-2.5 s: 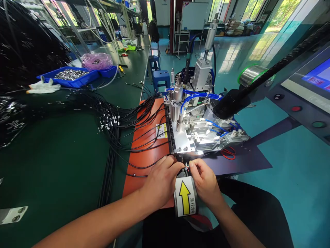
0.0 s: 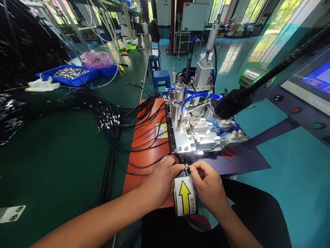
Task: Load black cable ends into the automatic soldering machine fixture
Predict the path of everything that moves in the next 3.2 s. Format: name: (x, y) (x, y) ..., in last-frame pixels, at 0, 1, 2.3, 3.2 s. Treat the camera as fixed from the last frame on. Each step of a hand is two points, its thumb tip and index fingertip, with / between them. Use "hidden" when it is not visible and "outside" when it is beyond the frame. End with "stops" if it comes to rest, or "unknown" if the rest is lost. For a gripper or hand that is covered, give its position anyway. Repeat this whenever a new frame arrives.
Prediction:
black cable with stripped end: (139, 174) (139, 173) (147, 165) (147, 165)
left hand: (177, 174)/(188, 172) (177, 172)/(186, 172) (142, 170)/(149, 167) (108, 168)/(103, 170)
right hand: (191, 167)/(191, 174) (191, 164)/(189, 167) (180, 211)/(179, 219) (143, 242)/(136, 245)

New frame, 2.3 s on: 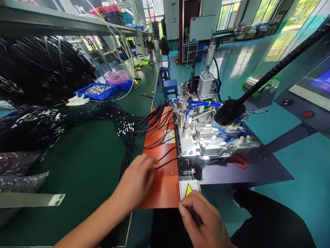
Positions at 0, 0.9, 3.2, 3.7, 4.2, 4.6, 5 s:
bunch of black cables with metal plugs: hidden hidden hidden (138, 109) (156, 146) (156, 150) (154, 153)
left hand: (152, 170)/(158, 169) (125, 167)/(121, 168) unknown
right hand: (185, 209)/(184, 217) (152, 235)/(147, 236) unknown

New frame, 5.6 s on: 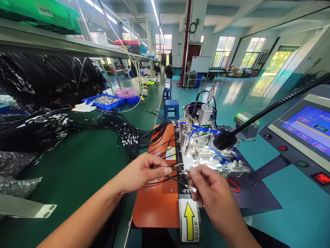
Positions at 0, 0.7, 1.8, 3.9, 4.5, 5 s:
bunch of black cables with metal plugs: (166, 172) (161, 173) (161, 158) (135, 141) hidden hidden
left hand: (173, 170)/(170, 181) (172, 170)/(169, 182) (165, 155)/(155, 169) (142, 145)/(142, 145) (125, 192)/(126, 193) (127, 191)/(128, 188)
right hand: (190, 167)/(189, 181) (180, 160)/(181, 172) (187, 169)/(181, 176) unknown

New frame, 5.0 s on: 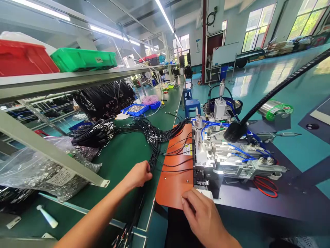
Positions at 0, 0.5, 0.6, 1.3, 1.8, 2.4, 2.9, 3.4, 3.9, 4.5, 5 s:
black cable with stripped end: (150, 167) (169, 173) (170, 169) (176, 171) stops
left hand: (151, 175)/(151, 173) (184, 193)/(188, 195) (198, 195)/(198, 197) (207, 190)/(210, 193) (206, 189)/(207, 195) (207, 190)/(208, 194) (206, 190)/(208, 194) (206, 189)/(206, 193) (206, 189)/(205, 194) (206, 187)/(200, 195) (206, 188)/(201, 196)
right hand: (187, 202)/(183, 205) (190, 200)/(193, 208) (202, 197)/(204, 205) (222, 188)/(219, 194) (219, 190)/(219, 190) (215, 187)/(214, 192) (214, 190)/(214, 194) (220, 197)/(222, 196) (213, 187)/(211, 193) (218, 188)/(218, 185) (215, 185)/(212, 184)

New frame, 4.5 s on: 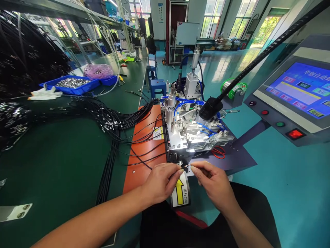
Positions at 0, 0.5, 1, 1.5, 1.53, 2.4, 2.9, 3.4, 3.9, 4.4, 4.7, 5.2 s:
left hand: (182, 172)/(176, 181) (182, 172)/(177, 181) (181, 172)/(177, 181) (180, 171)/(182, 171) (180, 170)/(182, 170) (180, 170)/(181, 173) (179, 169)/(178, 177) (181, 173)/(179, 178) (180, 173)/(175, 180) (181, 175)/(178, 180) (180, 174)/(177, 180) (179, 173)/(177, 178)
right hand: (193, 168)/(191, 164) (190, 167)/(186, 166) (190, 168)/(187, 169) (189, 167)/(185, 166) (189, 167)/(185, 165) (188, 165)/(185, 165) (182, 165)/(179, 165) (187, 170)/(187, 166) (186, 169)/(183, 172) (188, 171)/(188, 170) (186, 168)/(186, 171) (184, 164)/(183, 168)

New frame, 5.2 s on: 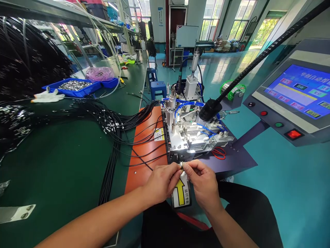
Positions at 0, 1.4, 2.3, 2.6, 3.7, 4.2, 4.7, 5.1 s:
left hand: (180, 173)/(178, 178) (181, 173)/(177, 180) (181, 172)/(176, 179) (181, 172)/(177, 179) (182, 173)/(180, 178) (181, 172)/(181, 175) (180, 171)/(180, 173) (175, 167)/(181, 165)
right hand: (184, 165)/(184, 168) (193, 160)/(193, 166) (191, 161)/(190, 165) (186, 166)/(188, 169) (183, 162)/(182, 168) (193, 160)/(192, 167) (188, 160)/(192, 170) (186, 160)/(189, 169)

